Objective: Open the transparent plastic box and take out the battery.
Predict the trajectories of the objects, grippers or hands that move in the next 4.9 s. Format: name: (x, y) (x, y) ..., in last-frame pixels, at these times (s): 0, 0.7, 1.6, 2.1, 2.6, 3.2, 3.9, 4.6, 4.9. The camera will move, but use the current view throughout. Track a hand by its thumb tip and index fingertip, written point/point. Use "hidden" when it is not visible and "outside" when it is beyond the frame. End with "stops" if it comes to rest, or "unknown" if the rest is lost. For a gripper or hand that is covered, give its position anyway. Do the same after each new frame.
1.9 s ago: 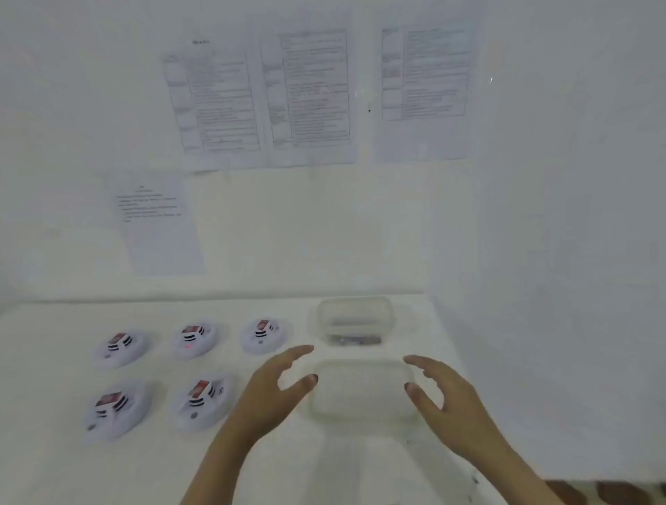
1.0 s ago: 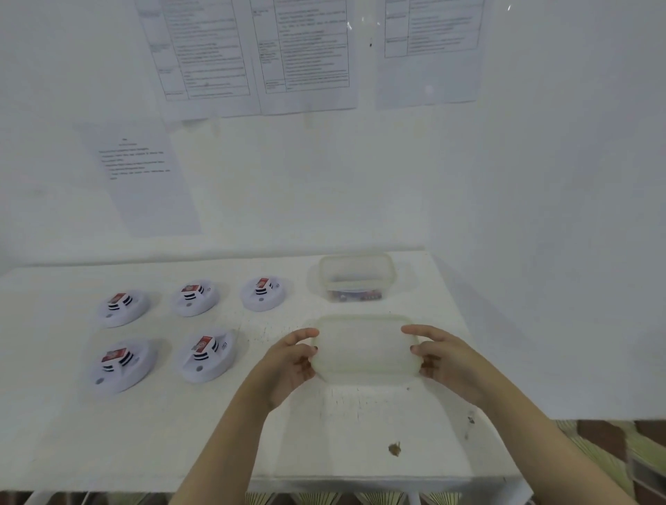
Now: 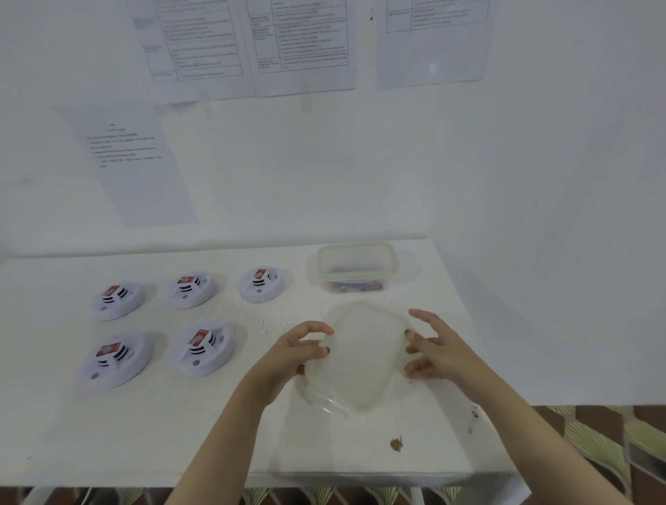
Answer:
clear lid with green rim: (356, 354) (359, 355) (357, 358) (362, 350) (364, 352) (359, 294) (351, 219) (352, 251) (352, 251)
left hand: (329, 355)/(335, 337) (335, 376)/(322, 357) (330, 341)/(332, 319) (331, 363)/(337, 351) (315, 362)/(324, 342) (301, 302)/(296, 278) (302, 218)/(305, 214) (316, 247)/(307, 249) (321, 261)/(312, 258)
right hand: (404, 330)/(403, 311) (387, 355)/(380, 341) (391, 358)/(370, 313) (388, 314)/(379, 296) (419, 368)/(410, 328) (437, 321)/(409, 280) (397, 209)/(398, 208) (388, 239)/(388, 244) (390, 259)/(390, 248)

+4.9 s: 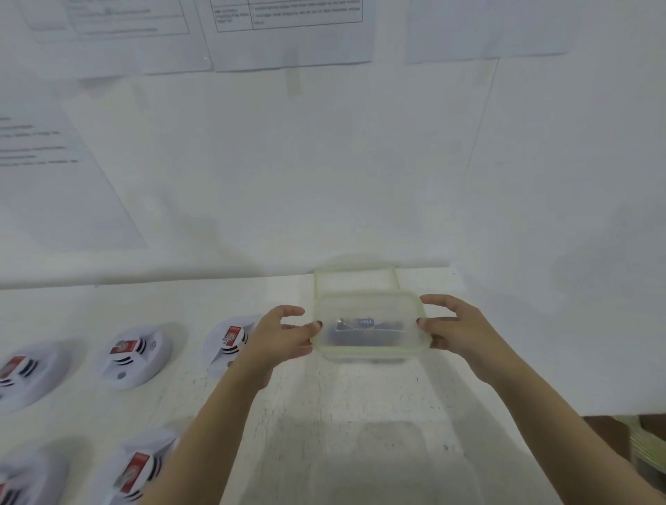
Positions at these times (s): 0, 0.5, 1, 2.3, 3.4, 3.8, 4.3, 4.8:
clear plastic box of batteries: (369, 330) (374, 366) (372, 377) (368, 365) stops
clear lid with green rim: (369, 322) (374, 358) (372, 370) (368, 357) (373, 357) (371, 340) (357, 273) (356, 289)
left hand: (320, 325)/(306, 313) (316, 382)/(324, 359) (314, 392)/(330, 347) (342, 359)/(327, 352) (299, 353)/(313, 335) (299, 355)/(304, 321) (291, 255)/(292, 267) (300, 305)/(300, 297)
right hand: (418, 323)/(416, 302) (427, 359)/(418, 324) (423, 399)/(410, 340) (379, 382)/(377, 335) (425, 329)/(425, 310) (430, 386)/(422, 331) (406, 251)/(413, 254) (414, 291)/(408, 283)

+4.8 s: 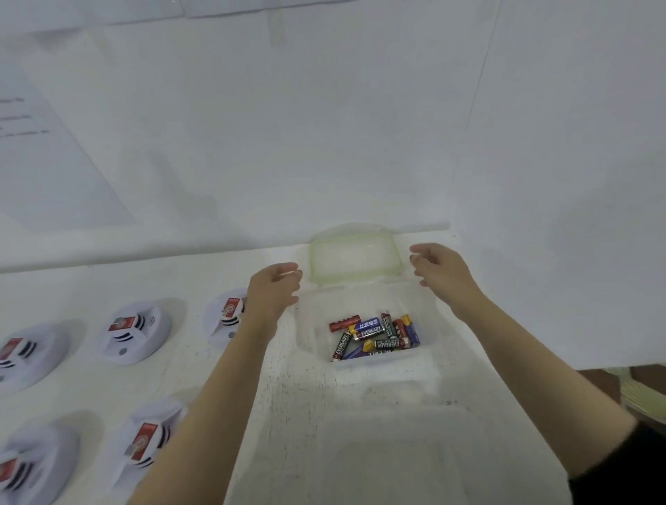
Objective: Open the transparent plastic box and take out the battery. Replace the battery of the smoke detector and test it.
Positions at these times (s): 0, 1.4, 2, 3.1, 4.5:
white round smoke detector: (146, 443) (150, 451) (99, 452) (127, 471) (154, 454)
white detector mounting plate: hidden hidden outside outside (130, 449)
left hand: (298, 274)/(297, 266) (185, 484)/(151, 400) (56, 501)/(130, 379) outside/(144, 400) outside/(165, 408)
right hand: (413, 254)/(407, 247) (238, 466)/(225, 427) outside/(158, 373) outside/(121, 418) (205, 429)/(245, 379)

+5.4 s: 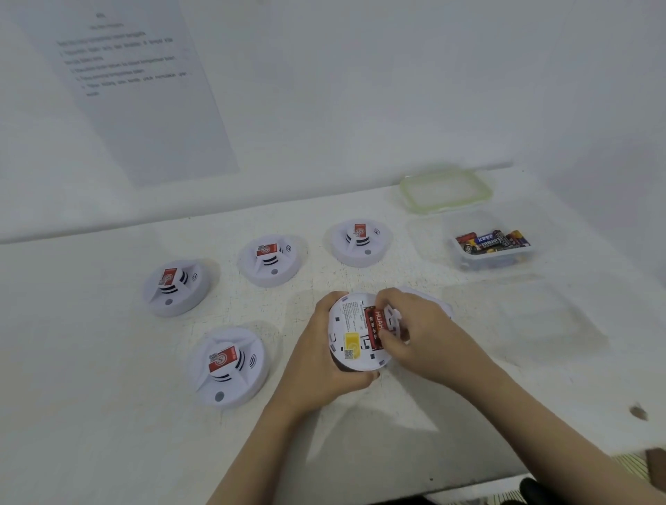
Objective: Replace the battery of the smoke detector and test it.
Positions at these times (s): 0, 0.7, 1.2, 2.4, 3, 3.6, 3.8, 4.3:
white round smoke detector: (362, 331) (390, 319) (452, 305) (471, 288) (470, 279) (470, 252) (472, 242) (472, 239)
red AA battery: (381, 325) (412, 312) hidden (516, 331) stops
red AA battery: (371, 328) (401, 316) (459, 304) (483, 290) (559, 289) (596, 342) stops
black AA battery: hidden hidden hidden hidden hidden hidden (511, 236) (504, 220)
left hand: (378, 369)/(356, 297) (410, 356)/(392, 280) (471, 349)/(442, 260) (483, 330)/(474, 248) (489, 328)/(460, 241) (499, 295)/(455, 222) (501, 282)/(457, 211) (504, 268)/(448, 213)
right hand: (377, 326)/(374, 308) (414, 309)/(412, 287) (528, 309)/(527, 298) (491, 315)/(481, 275) (586, 292)/(570, 274) (545, 236)/(529, 234) (513, 221)/(499, 220) (508, 225)/(493, 221)

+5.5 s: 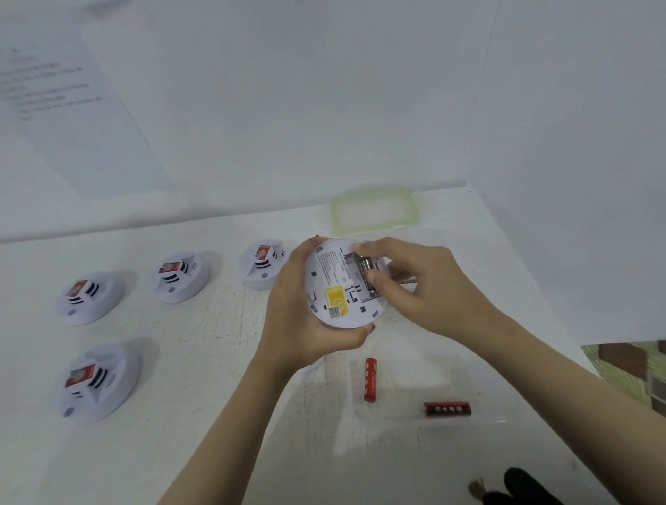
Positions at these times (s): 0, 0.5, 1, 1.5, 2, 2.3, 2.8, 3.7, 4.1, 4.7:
white round smoke detector: (346, 283) (341, 286) (329, 280) (322, 283) (331, 283) (335, 283) (340, 291) (333, 310) (300, 313) (209, 345)
white detector mounting plate: (313, 364) (313, 364) (313, 364) (313, 364) (313, 364) (313, 364) hidden hidden hidden (303, 345)
black AA battery: (367, 271) (357, 276) (347, 269) (339, 272) (348, 272) (354, 273) (353, 282) (341, 299) (309, 302) (219, 338)
black AA battery: hidden hidden hidden (404, 270) (373, 262) (370, 261) (362, 278) (353, 294) (322, 298) (230, 334)
left hand: (371, 322)/(334, 239) (368, 323)/(328, 243) (354, 316)/(309, 238) (348, 316)/(305, 243) (356, 317)/(312, 246) (360, 319)/(318, 245) (369, 326)/(335, 252) (359, 349)/(316, 261) (327, 357)/(282, 264) (230, 390)/(200, 301)
right hand: (369, 268)/(352, 244) (370, 270)/(352, 249) (397, 257)/(385, 244) (405, 271)/(398, 266) (377, 259)/(354, 250) (371, 261)/(353, 245) (358, 299)/(349, 284) (351, 318)/(344, 259) (316, 325)/(310, 263) (293, 333)/(313, 322)

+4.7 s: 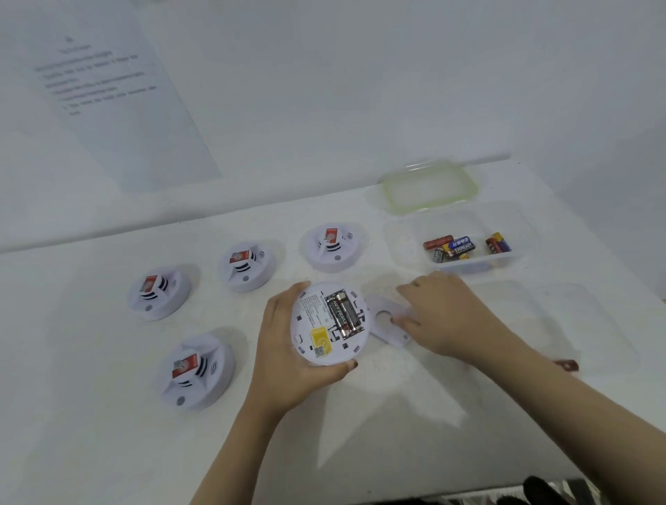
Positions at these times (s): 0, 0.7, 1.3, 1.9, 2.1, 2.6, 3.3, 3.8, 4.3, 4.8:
white round smoke detector: (330, 323) (310, 348) (307, 348) (309, 347) (310, 346) (308, 347) (305, 348) (306, 349) (311, 340) (316, 341)
white detector mounting plate: (389, 321) (373, 311) (357, 303) (296, 350) (295, 350) (295, 352) (297, 350) (293, 351) hidden hidden
black AA battery: (338, 315) (320, 344) (317, 345) hidden hidden hidden hidden hidden hidden hidden
black AA battery: (349, 311) (329, 342) (327, 344) hidden hidden hidden hidden hidden hidden hidden
left hand: (354, 364)/(317, 281) (324, 397)/(301, 317) (316, 397)/(297, 318) (318, 397)/(297, 315) (317, 396)/(298, 317) (315, 397)/(298, 317) (315, 397)/(298, 318) (319, 388)/(302, 321) (313, 390)/(290, 304) (316, 382)/(304, 312)
right hand: (391, 308)/(402, 297) (378, 322)/(391, 305) (359, 312)/(384, 295) (310, 368)/(307, 317) (311, 371)/(306, 321) (311, 372)/(304, 315) (302, 369)/(323, 325) (294, 367)/(317, 322) (312, 328)/(309, 306) (338, 329)/(328, 300)

